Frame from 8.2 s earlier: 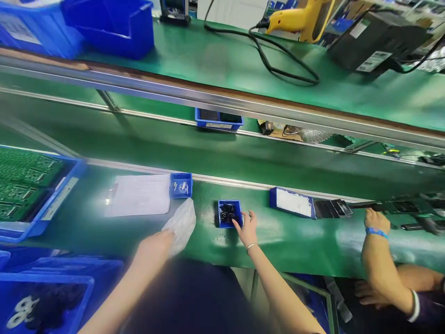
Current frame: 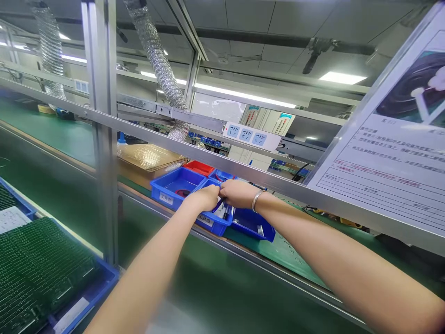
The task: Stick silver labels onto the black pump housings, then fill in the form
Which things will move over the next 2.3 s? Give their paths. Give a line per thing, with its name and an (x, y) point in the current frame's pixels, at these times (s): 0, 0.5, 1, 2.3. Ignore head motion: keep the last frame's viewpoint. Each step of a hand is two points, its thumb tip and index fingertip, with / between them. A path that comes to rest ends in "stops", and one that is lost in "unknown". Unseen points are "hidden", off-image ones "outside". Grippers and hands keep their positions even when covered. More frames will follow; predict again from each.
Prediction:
left hand: (215, 199)/(218, 198) (239, 304)/(238, 276) unknown
right hand: (229, 200)/(224, 203) (266, 287)/(263, 291) unknown

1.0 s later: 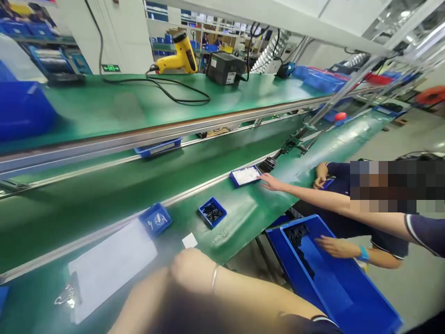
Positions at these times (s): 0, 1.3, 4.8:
small blue bin of white parts: (157, 220) (157, 220) (166, 221)
left hand: (175, 276)/(177, 283) (230, 227)/(229, 230) (160, 228)/(157, 217)
right hand: (182, 268)/(182, 273) (228, 220)/(223, 230) (220, 215)/(225, 217)

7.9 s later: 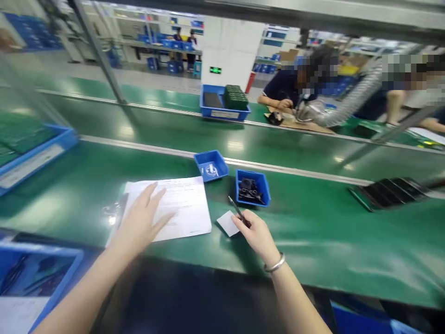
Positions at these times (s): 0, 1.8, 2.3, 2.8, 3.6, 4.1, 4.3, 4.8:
small white label slip: (229, 223) (221, 221) (221, 221) (221, 221) (224, 230) (237, 228) (240, 225) (242, 219)
black pen with blue cap: (240, 213) hidden hidden (329, 231) (257, 216) (256, 198) (250, 190) (248, 214)
left hand: (173, 212)/(168, 189) (52, 308)/(56, 285) unknown

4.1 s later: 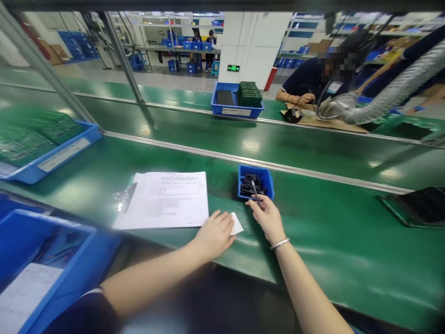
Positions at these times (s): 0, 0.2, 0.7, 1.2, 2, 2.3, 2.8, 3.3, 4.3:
clipboard with paper form: (164, 199) (164, 199) (164, 199) (165, 198) (199, 210) (197, 205) stops
small blue bin of black parts: (255, 184) (255, 184) (255, 184) (255, 184) (255, 184) (255, 184) (255, 178) (255, 172) (255, 172)
small white label slip: (235, 225) (239, 221) (241, 216) (243, 210) (208, 209) (204, 206) (206, 212) (205, 210) hidden
black pen with blue cap: (257, 195) (251, 186) (245, 210) (258, 205) (217, 201) (216, 196) (261, 190) (268, 168) (222, 179)
left hand: (236, 236)/(235, 222) (236, 230)/(237, 220) (232, 221)/(237, 216) (197, 221)/(204, 211) (193, 240)/(194, 218) (186, 241)/(195, 208) (197, 227)/(203, 212) (198, 204)/(204, 205) (206, 226)/(210, 205)
right hand: (250, 199)/(251, 196) (245, 194)/(248, 190) (236, 219)/(238, 215) (246, 211)/(249, 217) (219, 205)/(211, 207) (218, 201)/(209, 202) (254, 194)/(257, 191) (258, 175)/(265, 165) (221, 172)/(209, 175)

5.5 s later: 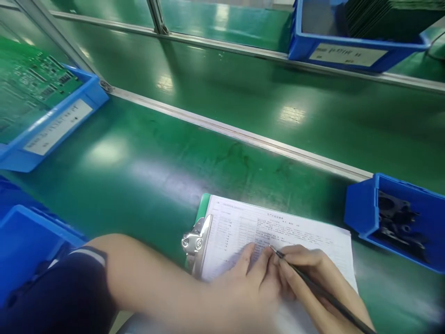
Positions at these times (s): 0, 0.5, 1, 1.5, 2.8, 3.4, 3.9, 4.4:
black pen with blue cap: (325, 295) (359, 307) (345, 299) (322, 281) (350, 300) (352, 303) stops
left hand: (290, 333)/(283, 279) (284, 328)/(278, 278) (287, 326)/(278, 277) (279, 298)/(277, 273) (285, 323)/(277, 275) (273, 294)/(276, 272) (287, 326)/(277, 277) (286, 325)/(277, 277)
right hand: (289, 276)/(291, 270) (288, 256)/(294, 264) (283, 248)/(289, 258) (282, 248)/(285, 256) (285, 246)/(290, 256) unknown

